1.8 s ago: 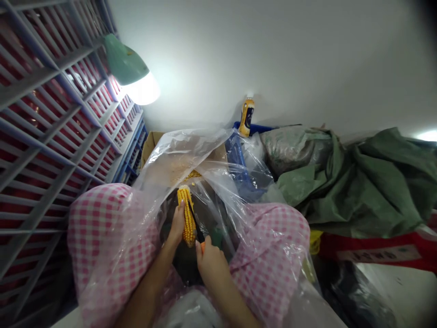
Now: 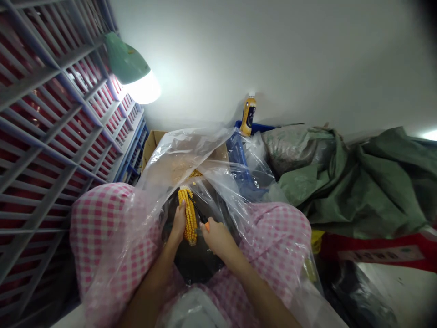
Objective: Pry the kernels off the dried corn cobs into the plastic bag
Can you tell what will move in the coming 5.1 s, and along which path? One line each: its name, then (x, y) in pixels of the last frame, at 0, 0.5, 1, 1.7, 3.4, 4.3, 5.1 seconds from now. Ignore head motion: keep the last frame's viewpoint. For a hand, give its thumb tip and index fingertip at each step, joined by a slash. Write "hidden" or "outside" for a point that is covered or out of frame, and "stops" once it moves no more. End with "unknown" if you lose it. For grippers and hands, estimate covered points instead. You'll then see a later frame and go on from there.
orange-handled screwdriver: (204, 223) (219, 214) (214, 252) (202, 216) (210, 214) (203, 209) (212, 211)
right hand: (202, 226)/(204, 231) (218, 209)/(216, 220) (209, 258)/(209, 270) (191, 226)/(201, 219) (201, 216)/(202, 216) (193, 214)/(197, 213) (204, 211)/(203, 213)

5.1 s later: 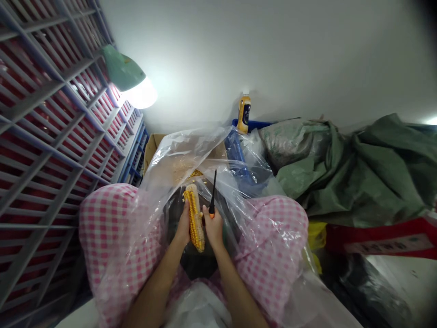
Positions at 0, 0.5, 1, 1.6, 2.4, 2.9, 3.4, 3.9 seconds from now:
orange-handled screwdriver: (212, 207) (205, 204) (206, 205) (211, 204) (211, 199) (211, 196) (211, 192) (215, 193)
right hand: (204, 207)/(203, 209) (195, 207)/(200, 208) (199, 208)/(201, 208) (203, 207)/(203, 210) (201, 203)/(203, 206) (202, 199)/(203, 200) (201, 196)/(203, 198) (207, 194)/(206, 196)

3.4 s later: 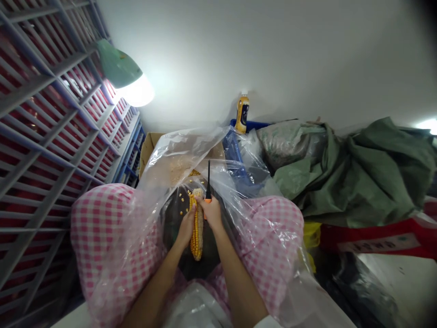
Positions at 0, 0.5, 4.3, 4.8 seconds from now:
dried yellow corn cob: (197, 225) (196, 224) (188, 216) (187, 216)
orange-handled screwdriver: (208, 193) (213, 194) (222, 277) (214, 286)
left hand: (196, 204)/(203, 208) (193, 203)/(204, 213) (180, 205)/(193, 207) unknown
right hand: (198, 197)/(201, 199) (205, 195)/(204, 197) (222, 278)/(216, 277) (216, 292)/(211, 296)

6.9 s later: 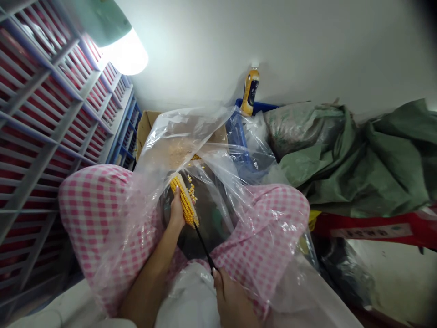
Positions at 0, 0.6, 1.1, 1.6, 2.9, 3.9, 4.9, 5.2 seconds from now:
orange-handled screwdriver: (212, 265) (214, 262) (212, 267) (213, 258) (209, 252) (214, 260) (211, 260) (208, 257)
right hand: (217, 270)/(212, 280) (214, 269)/(215, 274) (210, 252)/(203, 269) (217, 263)/(209, 268) (212, 254)/(206, 267) (217, 262)/(213, 281) (213, 258)/(207, 276) (210, 256)/(205, 274)

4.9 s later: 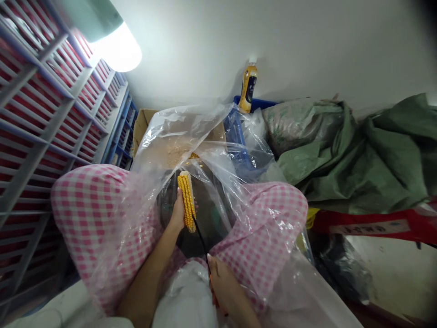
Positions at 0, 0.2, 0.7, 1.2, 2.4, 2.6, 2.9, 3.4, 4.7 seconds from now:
orange-handled screwdriver: (208, 259) (205, 255) (208, 256) (202, 248) (198, 225) (202, 219) (201, 222) (207, 257) hidden
left hand: (178, 190)/(195, 196) (178, 190)/(195, 194) (180, 189)/(196, 194) (179, 190)/(195, 197) (184, 192)/(197, 198) (188, 192)/(196, 196) (185, 189)/(196, 195) (181, 189)/(196, 195) (181, 193)/(197, 200)
right hand: (210, 257)/(204, 275) (207, 255)/(203, 272) (210, 255)/(205, 272) (204, 249)/(198, 263) (200, 222)/(192, 234) (203, 214)/(195, 227) (203, 221)/(196, 234) (209, 256)/(204, 275) unknown

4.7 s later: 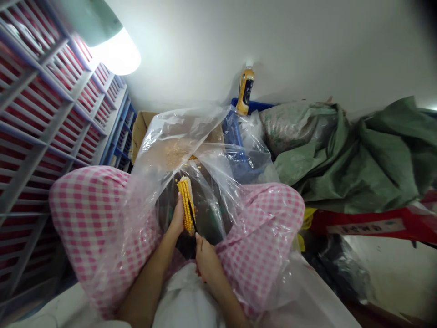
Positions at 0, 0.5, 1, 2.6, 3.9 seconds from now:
orange-handled screwdriver: hidden (199, 244) (198, 241) (200, 232) (197, 225)

